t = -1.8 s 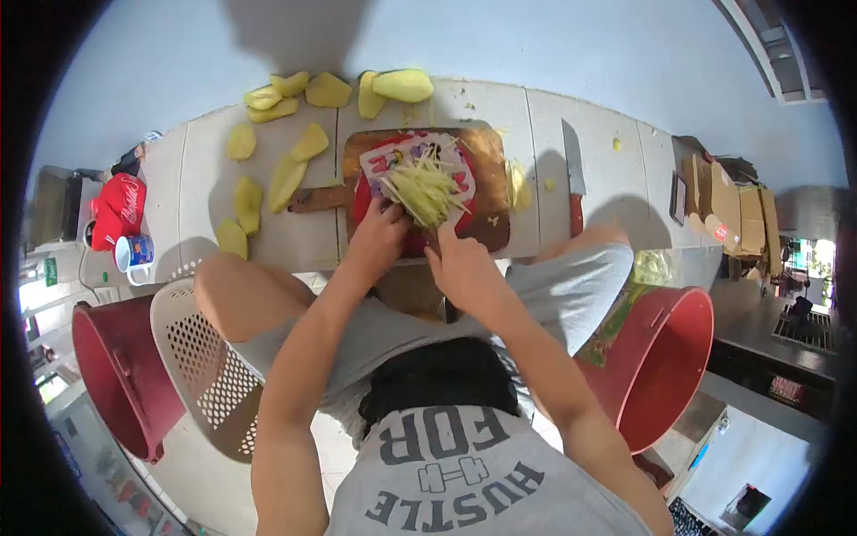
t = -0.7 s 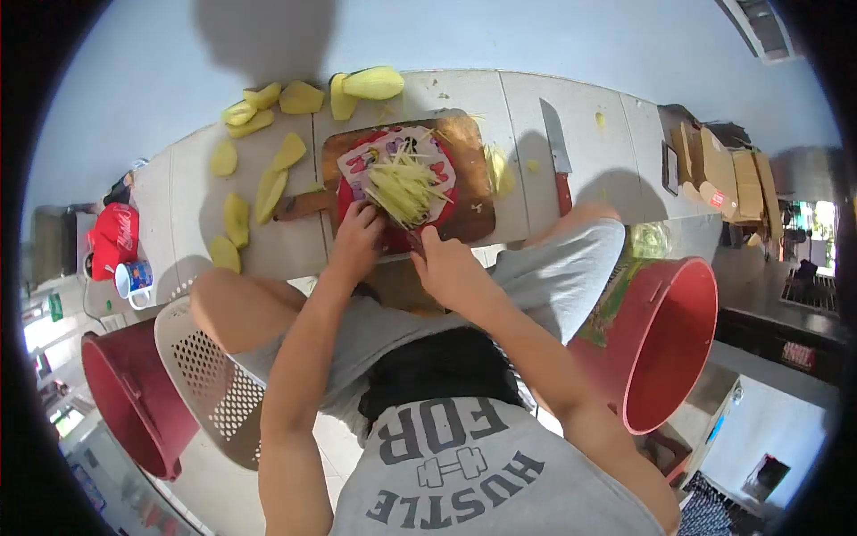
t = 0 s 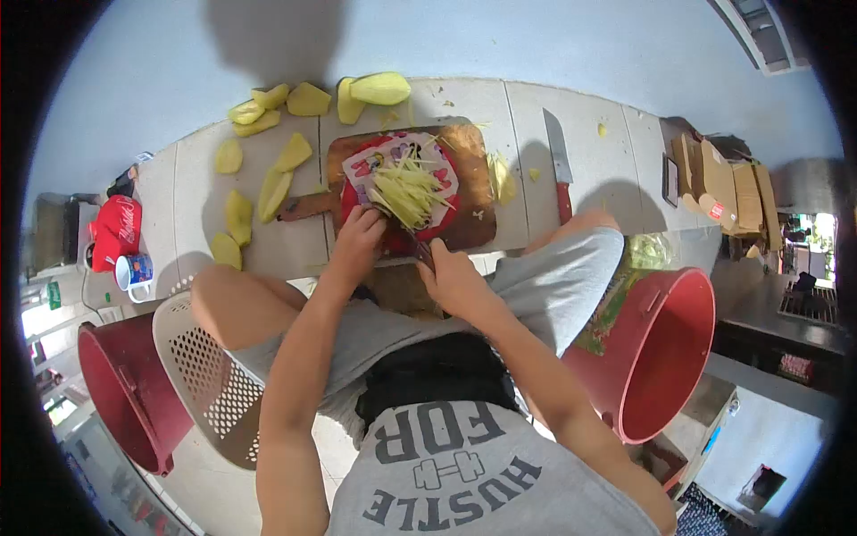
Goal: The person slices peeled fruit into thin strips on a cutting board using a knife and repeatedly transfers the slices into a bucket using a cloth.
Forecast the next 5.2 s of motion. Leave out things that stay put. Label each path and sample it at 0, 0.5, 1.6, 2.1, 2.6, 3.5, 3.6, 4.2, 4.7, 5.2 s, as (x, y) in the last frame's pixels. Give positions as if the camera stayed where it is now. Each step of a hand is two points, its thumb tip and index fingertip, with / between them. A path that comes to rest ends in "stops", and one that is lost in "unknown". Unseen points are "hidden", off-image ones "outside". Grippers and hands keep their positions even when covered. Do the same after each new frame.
crinkle-cut knife with wooden handle: (403, 232) (424, 230) (441, 238) (443, 128) (435, 119) (730, 360) (714, 374) (712, 356) (679, 262) (434, 206)
red and pink cartoon-print cloth: (399, 192) (399, 192) (404, 188) (401, 189) (403, 188) (656, 334) (636, 339) (551, 207) (410, 178) (407, 195)
pile of thin fruit strips: (407, 190) (407, 190) (407, 190) (403, 195) (409, 196) (698, 372) (687, 379) (687, 379) hidden hidden
left hand: (377, 236)/(383, 220) (376, 224)/(376, 214) (367, 214)/(394, 181) (363, 216)/(351, 214) (362, 194)/(362, 193) (678, 339)/(675, 338) (661, 338)/(660, 338) (612, 235)/(616, 228) (343, 207)/(352, 201) (284, 202)/(281, 208)
right hand: (419, 263)/(434, 253) (431, 263)/(448, 253) (461, 286)/(463, 258) (455, 182)/(461, 158) (449, 171)/(455, 146) (708, 374)/(726, 373) (696, 385)/(713, 384) (693, 375)/(701, 371) (652, 313)/(673, 297) (444, 240)/(454, 215)

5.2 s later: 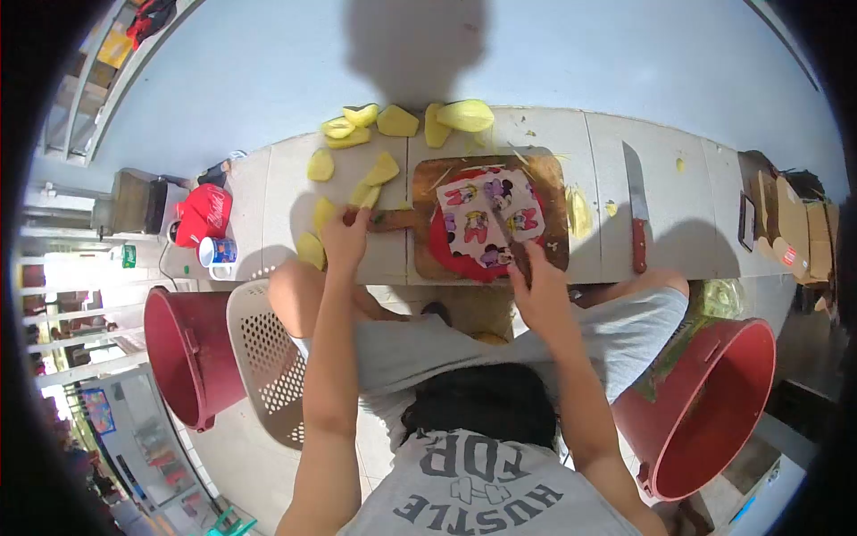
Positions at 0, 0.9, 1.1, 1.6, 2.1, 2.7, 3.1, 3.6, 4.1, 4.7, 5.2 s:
crinkle-cut knife with wooden handle: (508, 233) (503, 233) (500, 240) (498, 250) (495, 236) (500, 240) (504, 240) (498, 245) (496, 252) (501, 247) (494, 248)
peeled yellow-green fruit piece: (380, 169) (456, 214) (474, 230) (476, 235) (475, 221) (479, 240) (481, 240) (477, 240) (480, 241) stops
left hand: (369, 214)/(366, 218) (447, 208)/(446, 190) (467, 235)/(461, 213) (463, 232)/(462, 219) (471, 236)/(470, 216) (480, 248)/(475, 228) (488, 264)/(484, 241) (477, 254)/(478, 241) stops
right hand: (513, 266)/(526, 243) (509, 271)/(520, 252) (507, 275)/(519, 257) (502, 280)/(514, 271) (497, 267)/(510, 260) (504, 284)/(518, 273) (507, 285)/(519, 267) (499, 294)/(514, 279) (502, 306)/(517, 295) (506, 294)/(521, 288) (497, 285)/(509, 282)

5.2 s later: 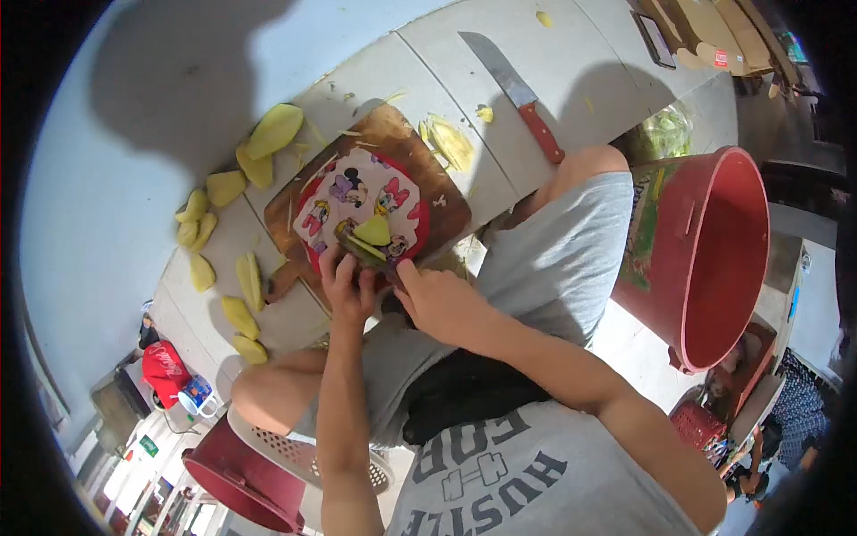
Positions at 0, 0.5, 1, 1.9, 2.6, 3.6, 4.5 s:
crinkle-cut knife with wooden handle: (372, 259) (365, 259) (364, 270) (361, 259) (376, 230) (430, 231) (348, 243)
peeled yellow-green fruit piece: (366, 245) (371, 251) (362, 244) (364, 235) (364, 234) (369, 235) (352, 235)
left hand: (367, 268)/(355, 252) (365, 269)/(355, 254) (365, 267)/(352, 252) (362, 262)/(348, 247) (370, 256)/(348, 241) (395, 241)/(370, 214) (365, 262)/(363, 237)
right hand: (400, 294)/(411, 280) (395, 298)/(406, 281) (402, 313)/(417, 296) (392, 294)/(405, 276) (406, 283)/(405, 241) (448, 272)/(453, 242) (402, 263)/(405, 247)

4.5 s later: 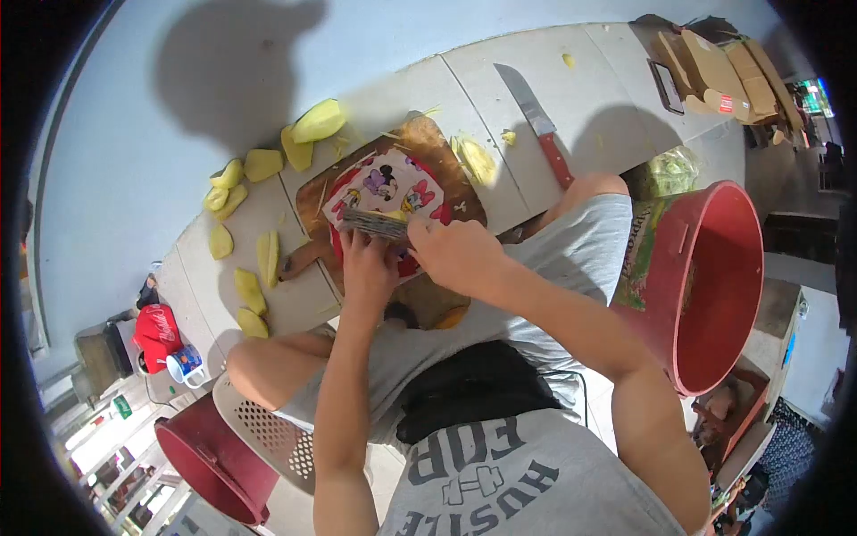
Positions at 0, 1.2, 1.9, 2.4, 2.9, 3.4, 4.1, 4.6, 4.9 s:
crinkle-cut knife with wooden handle: (378, 224) (383, 230) (383, 229) (381, 234) (381, 237) (384, 237) stops
left hand: (387, 249)/(389, 225) (389, 246)/(388, 228) (387, 249)/(385, 231) (389, 257)/(386, 241) (385, 249)/(384, 234) (387, 257)/(384, 244) (383, 254)/(382, 239) (378, 257)/(379, 245) (378, 260)/(379, 249)
right hand: (423, 249)/(428, 235) (428, 247)/(430, 236) (418, 250)/(432, 238) (425, 261)/(430, 252) (425, 257)/(427, 246) (427, 265)/(429, 256) (428, 264)/(430, 255) (410, 272)/(422, 262) (423, 276)/(426, 267)

